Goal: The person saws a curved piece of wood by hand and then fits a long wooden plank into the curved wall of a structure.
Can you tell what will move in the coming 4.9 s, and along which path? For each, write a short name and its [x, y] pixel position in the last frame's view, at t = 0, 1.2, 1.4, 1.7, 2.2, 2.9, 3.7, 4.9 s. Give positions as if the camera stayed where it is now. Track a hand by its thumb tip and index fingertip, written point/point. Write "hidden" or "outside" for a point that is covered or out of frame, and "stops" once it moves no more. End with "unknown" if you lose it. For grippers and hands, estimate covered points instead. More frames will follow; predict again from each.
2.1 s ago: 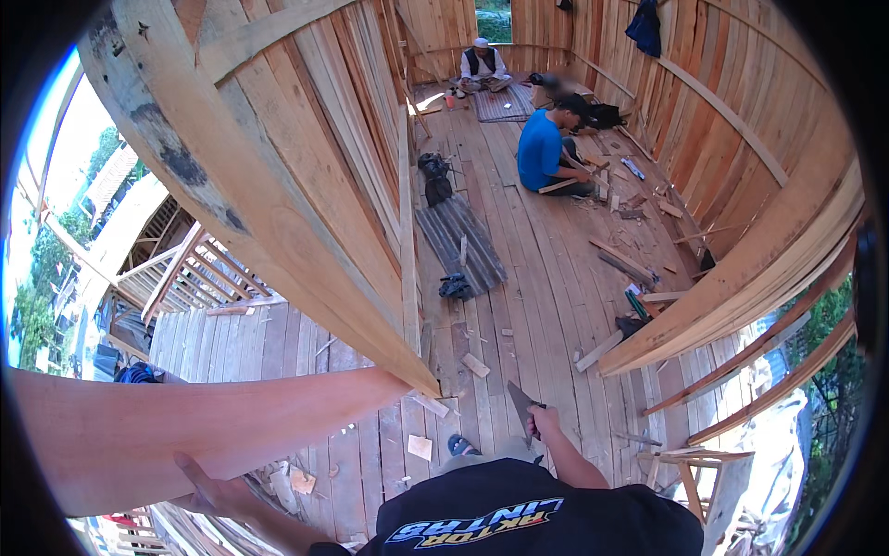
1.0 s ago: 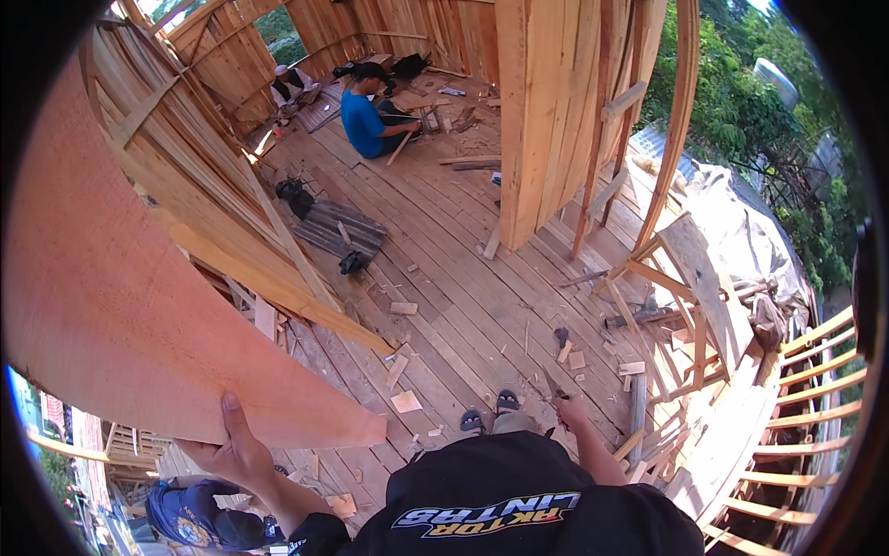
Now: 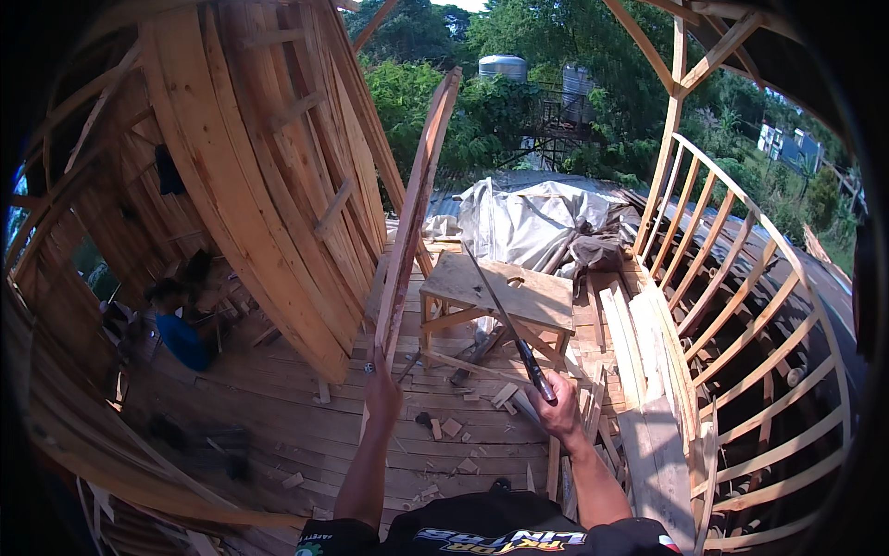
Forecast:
long reddish wooden plank: [397, 278] [437, 395] [442, 401] [450, 390] [462, 349] [464, 346] [458, 352] [477, 295]
hand saw with dark handle: [511, 331] [523, 266] [530, 265] [534, 277] [575, 305] [582, 299] [580, 295] [570, 241]
left hand: [387, 378]/[377, 344] [461, 366]/[458, 353] [470, 363]/[465, 351] [477, 370]/[470, 359] [473, 379]/[461, 365] [485, 379]/[459, 374] [480, 385]/[457, 380] [490, 249]/[474, 256]
right hand: [528, 389]/[543, 396] [550, 274]/[557, 280] [554, 264]/[560, 271] [555, 274]/[563, 279] [603, 325]/[608, 329] [609, 311]/[620, 316] [612, 293]/[621, 304] [608, 244]/[614, 250]

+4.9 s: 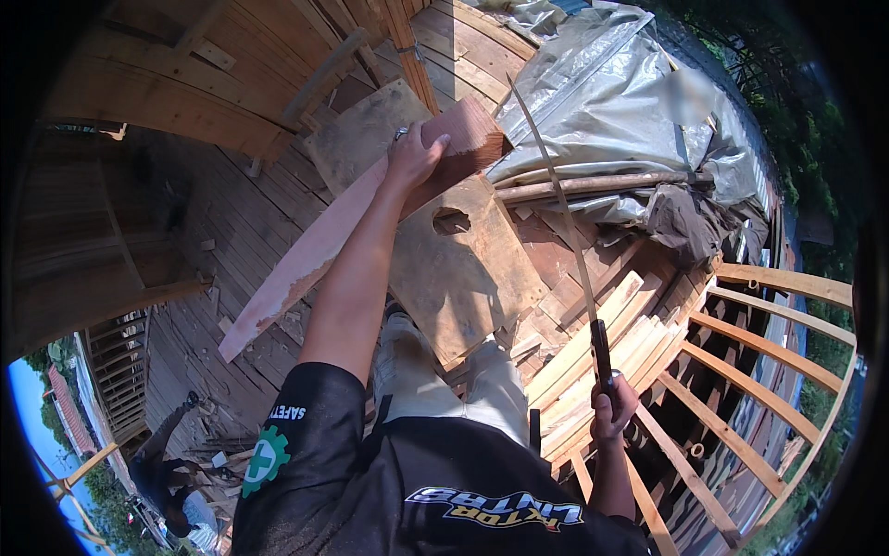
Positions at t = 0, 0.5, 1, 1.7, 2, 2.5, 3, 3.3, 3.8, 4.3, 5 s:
long reddish wooden plank: [340, 222] [368, 212] [364, 213] [367, 213] [367, 212] [365, 215] [365, 213] [365, 212] [366, 211] [364, 214] [359, 218]
hand saw with dark handle: [583, 278] [560, 230] [550, 235] [547, 246] [547, 248] [543, 248] [540, 253] [536, 251] [534, 243] [527, 234] [510, 218]
left hand: [445, 138]/[419, 126] [461, 125]/[438, 122] [450, 121]/[448, 120] [446, 116]/[439, 118] [447, 115]/[441, 119] [449, 114]/[442, 120] [454, 112]/[442, 121] [454, 113]/[440, 122] [453, 119]/[443, 125] [457, 119]/[445, 125] [443, 131]/[441, 132]
right hand: [598, 395]/[600, 398] [582, 335]/[585, 341] [575, 330]/[578, 340] [568, 348]/[577, 353] [569, 351]/[577, 356] [566, 352]/[575, 357] [556, 353]/[565, 359] [553, 352]/[564, 359] [549, 345]/[558, 350] [546, 335]/[554, 343] [535, 322]/[542, 332]

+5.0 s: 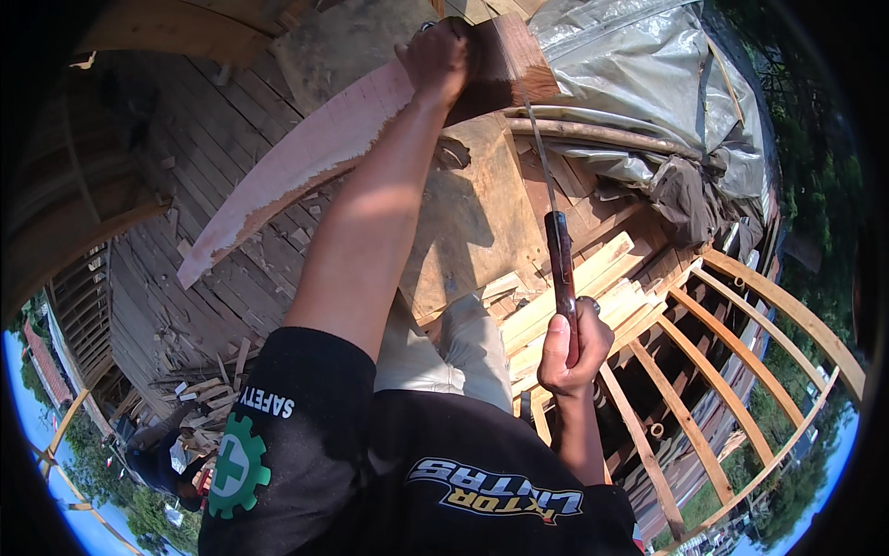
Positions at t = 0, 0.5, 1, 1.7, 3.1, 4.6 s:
hand saw with dark handle: [546, 174] [550, 175] [563, 210] [509, 73] [560, 205] [547, 191]
left hand: [459, 41]/[456, 41] [464, 38]/[454, 41] [469, 39]/[461, 46] [471, 37]/[462, 44] [472, 42]/[474, 54] [449, 37]/[446, 46]
right hand: [555, 316]/[560, 327] [561, 321]/[564, 336] [571, 357]/[571, 365] [529, 166]/[539, 186] [572, 380]/[569, 387] [562, 347]/[566, 356]

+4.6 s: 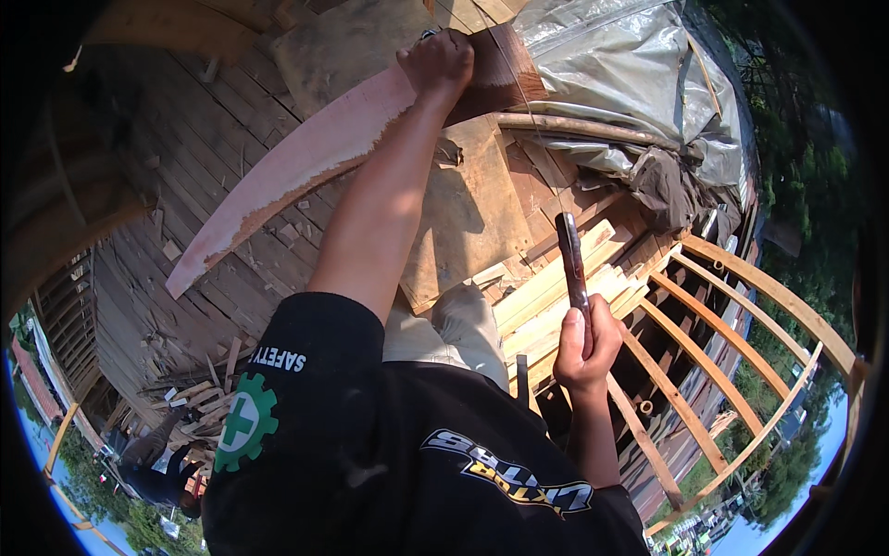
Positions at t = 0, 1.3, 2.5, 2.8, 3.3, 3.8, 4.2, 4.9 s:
hand saw with dark handle: [551, 178] [567, 222] [522, 88] [530, 114] [526, 97] [512, 65] [527, 92] [559, 179]
left hand: [455, 39]/[450, 47] [447, 37]/[437, 40] [452, 45]/[450, 55] [451, 38]/[449, 48] [454, 31]/[449, 39] [453, 31]/[448, 39] [457, 31]/[455, 41] [426, 23]/[422, 33]
right hand: [570, 311]/[573, 320] [584, 344]/[587, 357] [552, 174]/[555, 195] [557, 213]/[560, 233] [550, 193]/[564, 216] [541, 148]/[554, 168] [565, 180]/[569, 201] [592, 307]/[595, 320]

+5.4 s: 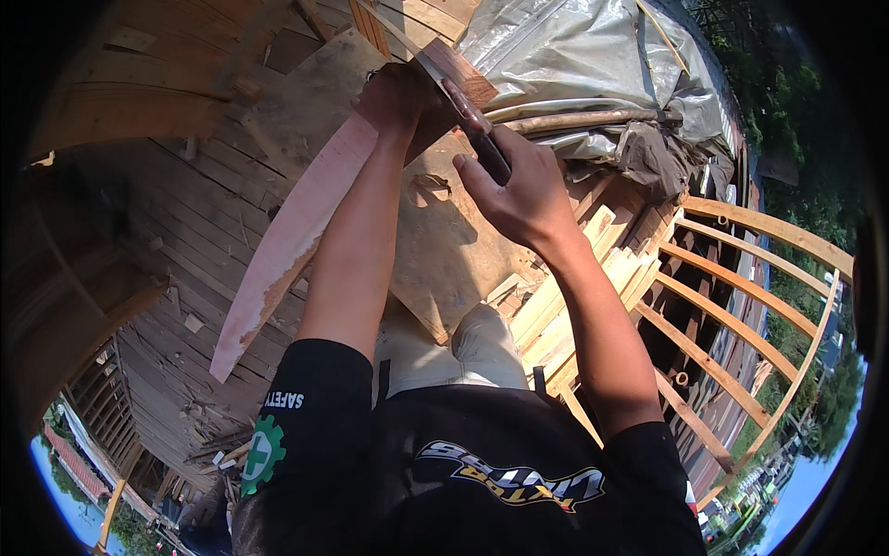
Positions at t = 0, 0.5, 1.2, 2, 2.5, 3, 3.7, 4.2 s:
long reddish wooden plank: [317, 195] [343, 242] [388, 263] [383, 264] [379, 262] [379, 262] [382, 261] [374, 268]
hand saw with dark handle: [442, 83] [502, 163] [531, 207] [577, 300] [591, 321] [588, 321] [534, 204] [531, 212]
left hand: [403, 71]/[398, 82] [442, 124]/[446, 130] [499, 168]/[484, 167] [480, 142]/[476, 155] [485, 139]/[479, 150] [479, 139]/[475, 150] [488, 148]/[477, 153] [476, 143]/[468, 153]
right hand: [466, 157]/[491, 159] [522, 249]/[550, 263] [555, 309]/[564, 317] [606, 402]/[606, 405] [612, 421]/[614, 422] [609, 416]/[614, 420] [553, 271]/[559, 285] [552, 284]/[560, 296]

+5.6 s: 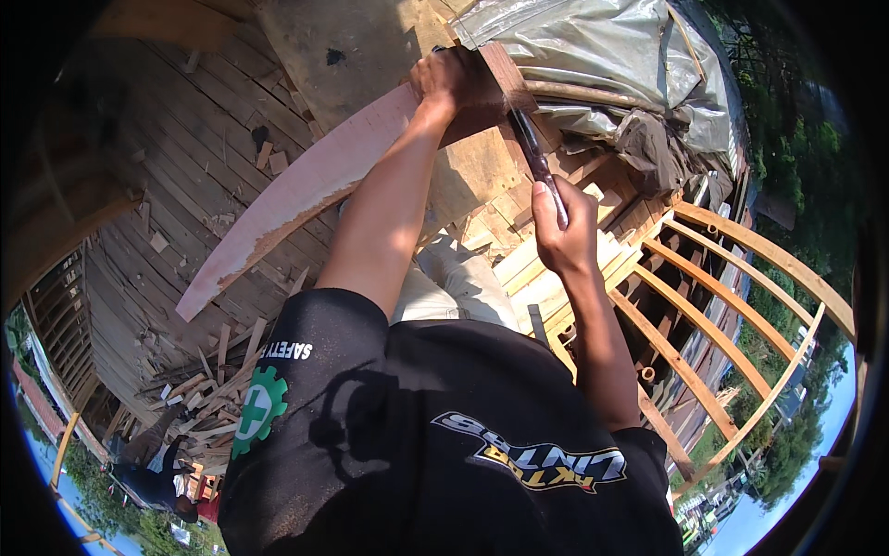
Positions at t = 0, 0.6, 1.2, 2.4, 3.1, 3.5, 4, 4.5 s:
long reddish wooden plank: [333, 167] [332, 166] [332, 164] [321, 166] [324, 164] [314, 159] stops
hand saw with dark handle: [513, 111] [555, 213] [553, 206] [526, 156] [536, 181] [554, 227] [554, 221] [540, 205]
left hand: [462, 50]/[455, 62] [456, 44]/[452, 58] [455, 46]/[450, 60] [442, 37]/[438, 49] [444, 44]/[437, 58] [426, 48]/[420, 52] [427, 49]/[423, 56] [422, 57]/[420, 61]
right hand: [535, 187]/[542, 205] [574, 332]/[577, 336] [572, 310]/[571, 311] [552, 252]/[560, 272] [561, 297]/[565, 308] [574, 336]/[579, 343] [566, 316]/[569, 322] [552, 301]/[562, 314]

